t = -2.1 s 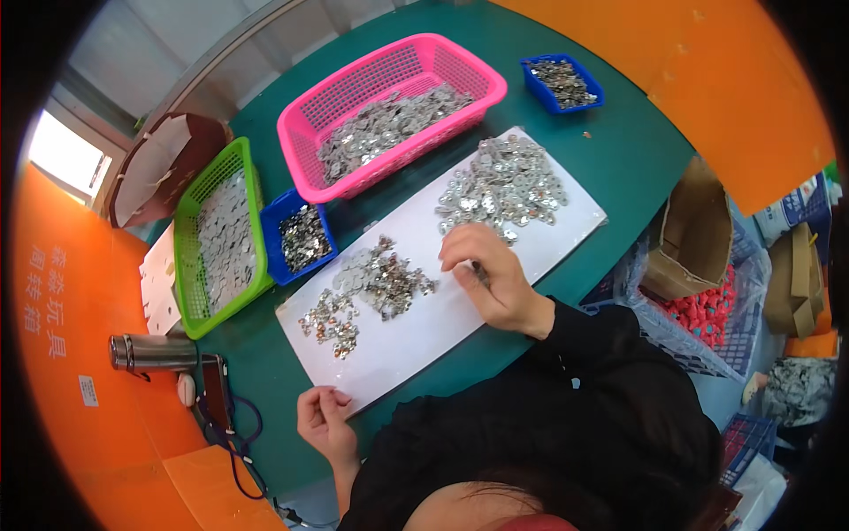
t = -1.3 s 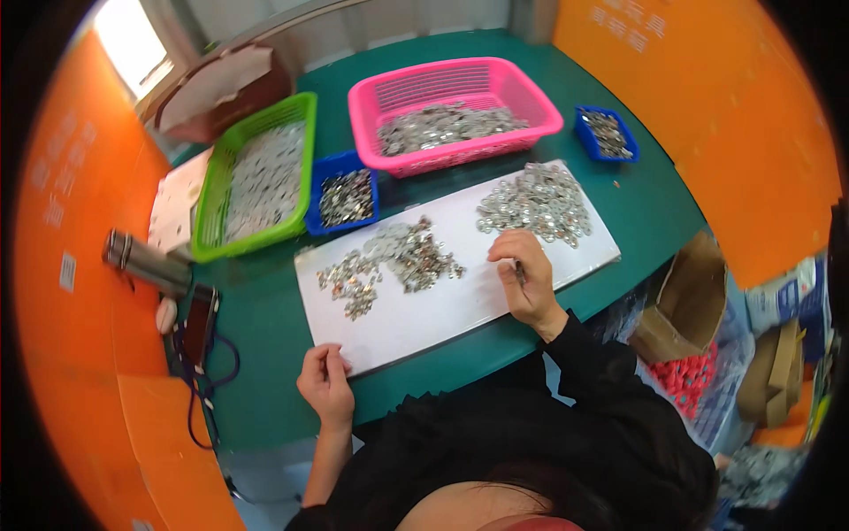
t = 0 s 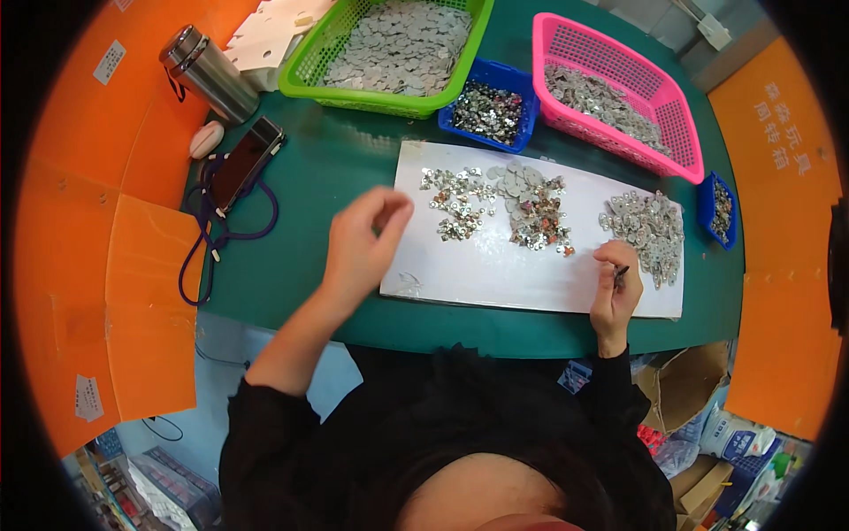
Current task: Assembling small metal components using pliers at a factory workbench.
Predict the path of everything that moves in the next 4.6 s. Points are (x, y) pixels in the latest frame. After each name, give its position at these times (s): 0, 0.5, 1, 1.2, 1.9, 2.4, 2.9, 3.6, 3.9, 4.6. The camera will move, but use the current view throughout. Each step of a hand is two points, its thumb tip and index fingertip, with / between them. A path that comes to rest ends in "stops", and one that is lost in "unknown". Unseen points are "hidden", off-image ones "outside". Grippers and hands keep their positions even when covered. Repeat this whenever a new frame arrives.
needle-nose pliers with yellow handles: (620, 276) (625, 284) (611, 279) (588, 245) (551, 243) (587, 238) (561, 240) (486, 256) (473, 255) (477, 270)
flat grey plate: hidden hidden hidden hidden (509, 203) (515, 191) (507, 234) (415, 227) (412, 227) (423, 227)
left hand: (408, 214)/(405, 204) (457, 217)/(458, 202) (478, 218)/(476, 210) (506, 233)/(506, 222) (502, 212)/(502, 197) (513, 196)/(507, 190) (496, 237)/(495, 236) (412, 226)/(410, 215) (406, 224)/(406, 215) (415, 225)/(414, 220)
right hand: (607, 261)/(600, 257) (607, 267)/(600, 262) (582, 258)/(583, 254) (562, 231)/(561, 224) (540, 231)/(541, 224) (552, 229)/(556, 224) (522, 235)/(527, 226) (490, 248)/(472, 229) (484, 249)/(466, 231) (489, 252)/(471, 238)

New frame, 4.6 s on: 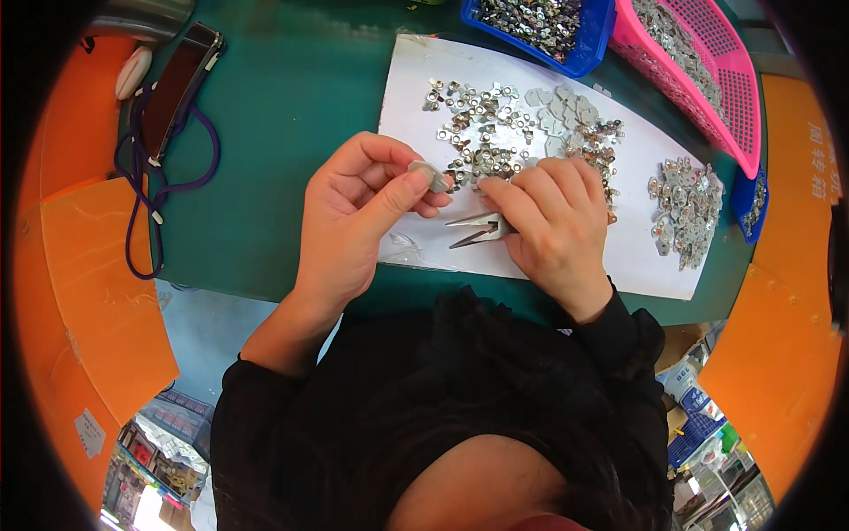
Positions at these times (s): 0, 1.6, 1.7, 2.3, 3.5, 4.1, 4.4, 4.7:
needle-nose pliers with yellow handles: (494, 227) (546, 284) (545, 284) (484, 318) (633, 233) (649, 214) (633, 201) (553, 221)
flat grey plate: (427, 177) (436, 188) (438, 187) (431, 181) (578, 223) (564, 189) (405, 77) (405, 81)
left hand: (417, 174)/(414, 164) (429, 189)/(421, 186) (432, 188)/(424, 183) (422, 181)/(416, 169) (562, 212)/(557, 210) (543, 172)/(538, 166) (384, 83)/(386, 80) (378, 81)/(382, 79)
right hand: (510, 202)/(492, 185) (534, 258)/(532, 243) (531, 260)/(529, 244) (490, 294)/(490, 280) (585, 208)/(590, 209) (603, 186)/(612, 174) (607, 180)/(610, 165) (556, 207)/(544, 189)

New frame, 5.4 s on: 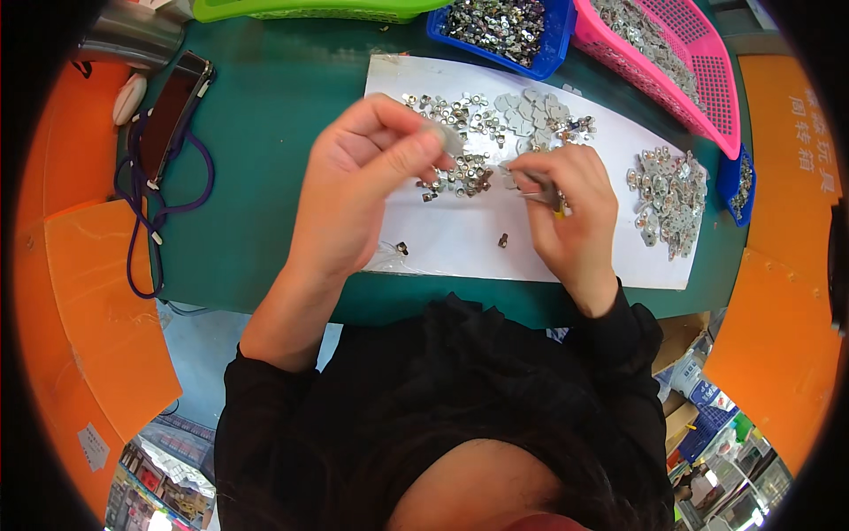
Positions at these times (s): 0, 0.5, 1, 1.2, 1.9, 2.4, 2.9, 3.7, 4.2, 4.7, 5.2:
needle-nose pliers with yellow handles: (550, 195) (575, 211) (557, 235) (540, 239) (488, 256) (448, 278) (554, 256) (553, 227) (587, 236) (575, 228) (553, 281)
flat grey plate: (446, 138) (510, 234) (506, 255) (507, 259) (414, 108) (390, 100) (466, 160) (483, 205) (508, 200) (504, 195) (507, 217)
small metal contact tab: hidden hidden hidden hidden hidden hidden hidden (494, 196) (523, 204) (514, 189) (514, 211)
left hand: (425, 132)/(421, 126) (491, 231)/(501, 222) (489, 249)/(486, 246) (484, 250)/(483, 246) (416, 124)/(397, 113) (389, 113)/(366, 102) (455, 164)/(440, 156) (478, 214)/(465, 198) (479, 190)/(485, 199) (489, 197)/(489, 196) (493, 215)/(523, 180)
right hand: (534, 185)/(522, 172) (545, 208)/(544, 201) (572, 236)/(551, 220) (563, 239)/(537, 224) (499, 235)/(481, 214) (464, 257)/(443, 234) (512, 232)/(516, 230) (506, 203)/(513, 196) (518, 206)/(529, 199) (506, 209)/(520, 194) (516, 218)/(523, 195)

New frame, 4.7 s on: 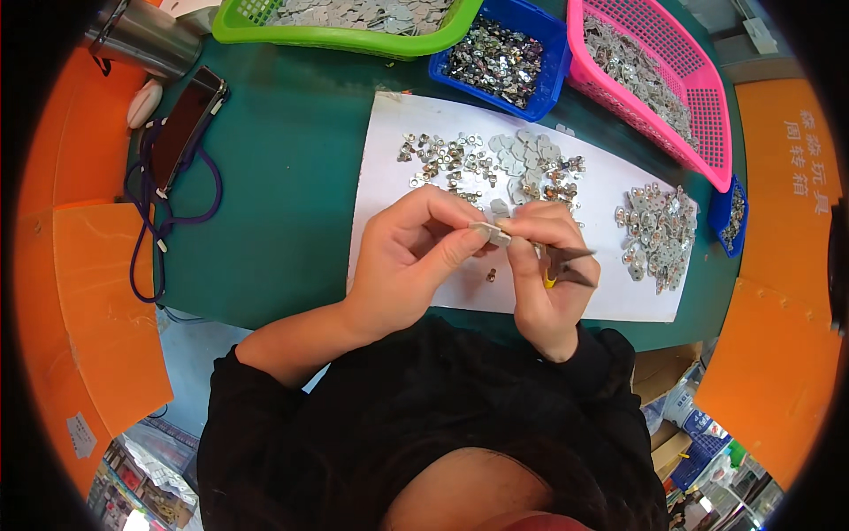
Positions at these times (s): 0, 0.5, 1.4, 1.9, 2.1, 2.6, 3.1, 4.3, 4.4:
needle-nose pliers with yellow handles: (557, 265) (534, 315) (541, 251) (532, 248) (541, 259) (534, 261) (544, 264) (525, 248) (525, 248)
flat grey plate: (491, 234) (493, 255) (490, 258) (485, 239) (471, 229) hidden hidden (474, 241) (474, 240)
small metal contact tab: (501, 228) (500, 249) (501, 256) hidden hidden hidden hidden hidden hidden
left hand: (477, 236)/(477, 235) (480, 251)/(509, 221) (482, 259)/(500, 236) (477, 248)/(501, 222) (465, 229)/(484, 209) (442, 235)/(478, 213) (446, 253)/(486, 234) (473, 242)/(470, 234) (472, 242)/(469, 234)
right hand: (494, 247)/(506, 234) (502, 255)/(508, 235) (556, 216)/(550, 184) (534, 235)/(522, 219) (523, 267)/(528, 261) (514, 279)/(528, 283) (532, 283)/(550, 269) (531, 265)/(547, 250) (533, 263)/(548, 249)

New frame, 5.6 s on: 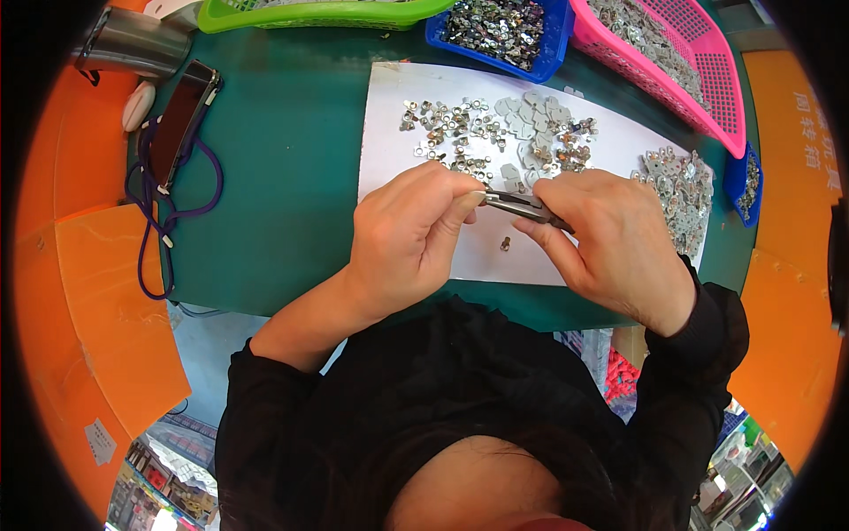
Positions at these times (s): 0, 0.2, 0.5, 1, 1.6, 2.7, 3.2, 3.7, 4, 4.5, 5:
needle-nose pliers with yellow handles: (532, 210) (533, 211) (531, 210) (533, 197) (522, 202) (553, 157) (577, 147) (549, 222) (526, 202) (562, 201) (587, 208)
flat grey plate: (479, 195) (480, 195) (478, 195) (478, 187) (477, 187) (459, 171) (476, 186) (461, 169) (466, 172) (495, 206) (493, 212)
left hand: (467, 189)/(473, 191) (476, 194)/(473, 194) (471, 194)/(472, 192) (470, 188)/(475, 193) (473, 186)/(480, 195) (454, 165)/(457, 151) (474, 192)/(473, 167) (457, 171)/(456, 149) (460, 172)/(458, 148) (488, 213)/(488, 165) (483, 214)/(493, 194)
right hand: (534, 226)/(558, 217) (532, 227)/(556, 219) (528, 227)/(553, 221) (543, 202)/(550, 187) (520, 218)/(534, 210) (555, 162)/(561, 143) (559, 149)/(573, 141) (551, 217)/(550, 198) (542, 205)/(535, 184) (529, 199)/(533, 188) (532, 217)/(534, 195)

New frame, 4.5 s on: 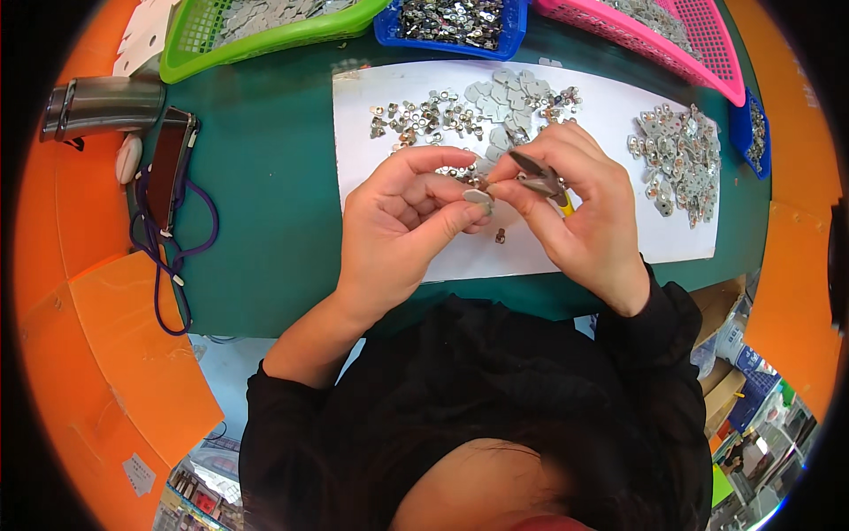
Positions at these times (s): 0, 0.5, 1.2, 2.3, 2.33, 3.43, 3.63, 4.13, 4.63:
needle-nose pliers with yellow handles: (548, 182) (574, 185) (518, 196) (519, 220) (531, 216) (509, 197) (530, 194) (545, 220) (549, 219)
flat grey plate: (478, 199) (477, 206) (470, 196) (441, 209) (440, 210) (461, 210) (465, 204) (491, 235) (489, 247)
small metal contact tab: (483, 185) (486, 198) (469, 184) (449, 216) (446, 216) hidden hidden hidden hidden
left hand: (470, 208)/(463, 158) (466, 210)/(473, 187) (450, 198)/(455, 175) (423, 196)/(439, 205) (423, 197)/(436, 207) (444, 184)/(451, 220) (449, 190)/(446, 214) (475, 232)/(470, 237) (475, 232)/(466, 246)
right hand: (513, 185)/(514, 174) (517, 205)/(515, 181) (516, 207)/(520, 184) (508, 230)/(517, 214) (521, 227)/(532, 211) (562, 189)/(568, 201) (554, 201)/(572, 185) (558, 239)/(586, 212) (558, 235)/(585, 209)

